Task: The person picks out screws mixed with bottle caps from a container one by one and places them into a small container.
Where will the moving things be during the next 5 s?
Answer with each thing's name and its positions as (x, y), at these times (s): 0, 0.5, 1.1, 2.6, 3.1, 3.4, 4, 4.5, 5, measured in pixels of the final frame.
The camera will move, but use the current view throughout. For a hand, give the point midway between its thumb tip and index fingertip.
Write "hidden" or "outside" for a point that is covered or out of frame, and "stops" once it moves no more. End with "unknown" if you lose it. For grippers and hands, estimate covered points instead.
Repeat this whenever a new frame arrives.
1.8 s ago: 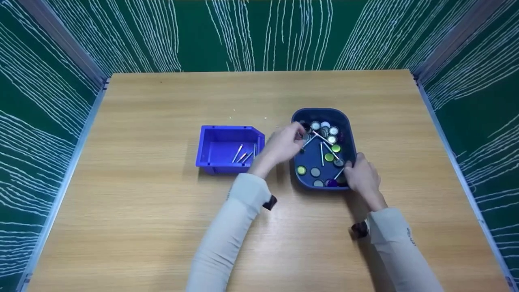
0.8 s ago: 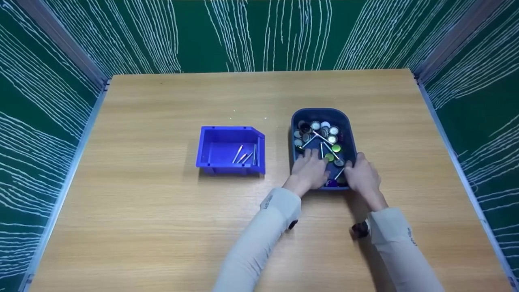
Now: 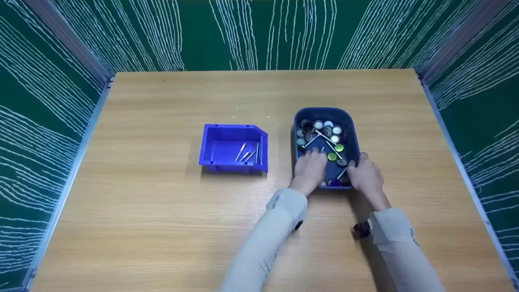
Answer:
long silver screw: (322, 151) hidden hidden (297, 127) (258, 127) (237, 131) (231, 141) (234, 151) (234, 151)
left hand: (332, 162) (330, 165) (333, 154) (310, 133) (273, 133) (251, 137) (237, 148) (244, 137) (266, 128)

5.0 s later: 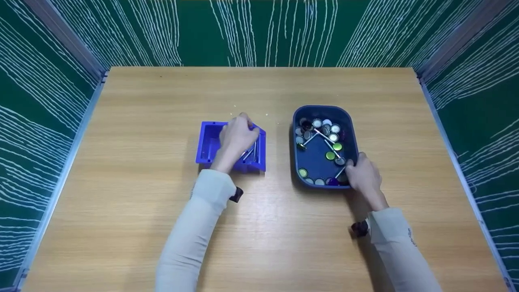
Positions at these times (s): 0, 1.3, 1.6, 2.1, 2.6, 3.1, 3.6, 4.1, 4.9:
long silver screw: (340, 172) (340, 172) (340, 172) (342, 170) (337, 162) (332, 153) (333, 156) (334, 157) (322, 142)
left hand: (265, 126) (345, 161) (346, 164) (341, 163) (337, 168) (334, 155) (337, 158) (341, 161) (331, 145)

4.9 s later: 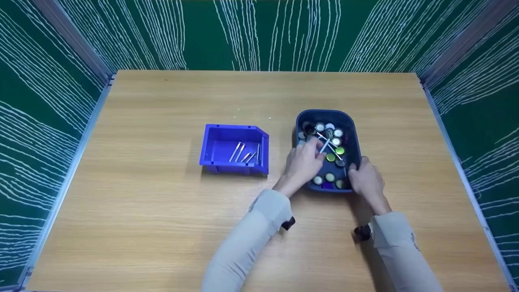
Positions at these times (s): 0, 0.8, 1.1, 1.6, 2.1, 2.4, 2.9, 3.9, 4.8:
long silver screw: (324, 146) (276, 122) (261, 129) (244, 146) (241, 150) (240, 152) stops
long silver screw: (313, 142) (313, 142) (313, 142) (313, 142) (313, 142) (313, 142) (313, 142) (315, 141) (319, 159)
left hand: (334, 148) (285, 125) (270, 132) (250, 144) (251, 141) (265, 134) (302, 131) (327, 161) (327, 164)

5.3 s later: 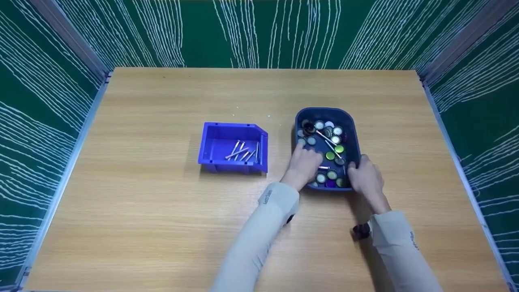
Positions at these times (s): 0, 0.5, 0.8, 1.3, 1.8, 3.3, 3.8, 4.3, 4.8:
long silver screw: (321, 167) (324, 161) (326, 158) (330, 152) (327, 142) (253, 131) (242, 143) (242, 148) (242, 148)
left hand: (325, 163) (326, 159) (327, 159) (333, 154) (335, 146) (261, 135) (247, 145) (252, 139) (274, 131)

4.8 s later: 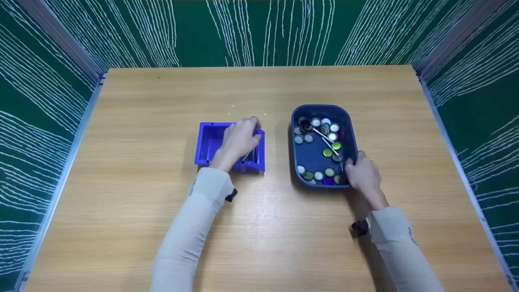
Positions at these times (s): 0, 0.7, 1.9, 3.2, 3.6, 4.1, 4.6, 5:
long silver screw: (330, 147) (330, 147) (330, 147) (327, 151) (328, 166) (329, 159) (330, 153) (330, 149)
left hand: (271, 130) (319, 137) (348, 161) (331, 157) (331, 158) (332, 155) (335, 155) (337, 153)

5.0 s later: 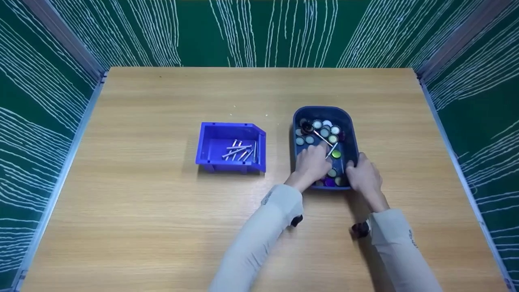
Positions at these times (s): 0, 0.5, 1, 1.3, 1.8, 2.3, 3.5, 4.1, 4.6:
long silver screw: (332, 151) (327, 143) (308, 130) (291, 126) (261, 127) (239, 139) hidden (242, 150) (242, 150)
left hand: (338, 154) (335, 147) (317, 134) (300, 130) (270, 131) (246, 144) (264, 128) (296, 124) (325, 140)

